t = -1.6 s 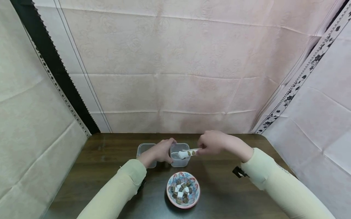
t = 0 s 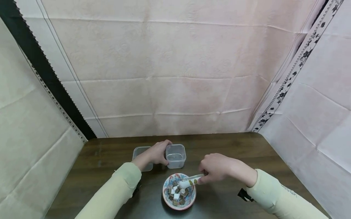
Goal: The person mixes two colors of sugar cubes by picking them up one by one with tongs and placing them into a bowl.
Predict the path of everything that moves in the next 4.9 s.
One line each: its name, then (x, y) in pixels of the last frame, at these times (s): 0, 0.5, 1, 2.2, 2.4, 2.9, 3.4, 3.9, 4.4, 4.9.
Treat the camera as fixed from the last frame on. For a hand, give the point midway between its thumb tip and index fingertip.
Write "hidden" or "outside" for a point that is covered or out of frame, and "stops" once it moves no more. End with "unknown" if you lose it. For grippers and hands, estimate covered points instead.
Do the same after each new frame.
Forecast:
small white patterned tongs: (191, 181) (192, 181) (191, 182) (180, 151) (179, 152) (179, 155) (179, 158) (180, 158) (179, 153) (182, 151)
right hand: (203, 180) (203, 181) (202, 181) (190, 150) (188, 150) (183, 152) (181, 155) (179, 155) (187, 151) (193, 149)

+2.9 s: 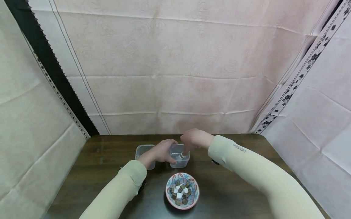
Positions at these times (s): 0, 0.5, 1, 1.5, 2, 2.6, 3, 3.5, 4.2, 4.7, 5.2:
small white patterned tongs: (183, 155) (183, 157) (183, 157) (183, 152) (186, 150) (191, 163) (190, 176) (188, 181) (193, 171) (200, 164) (208, 157)
left hand: (176, 153) (176, 153) (176, 152) (176, 153) (176, 153) (176, 153) (176, 153) (176, 153) (176, 153) (176, 149) (160, 144)
right hand: (187, 152) (185, 154) (183, 154) (191, 151) (197, 149) (203, 163) (203, 175) (200, 180) (205, 174) (209, 170) (215, 164)

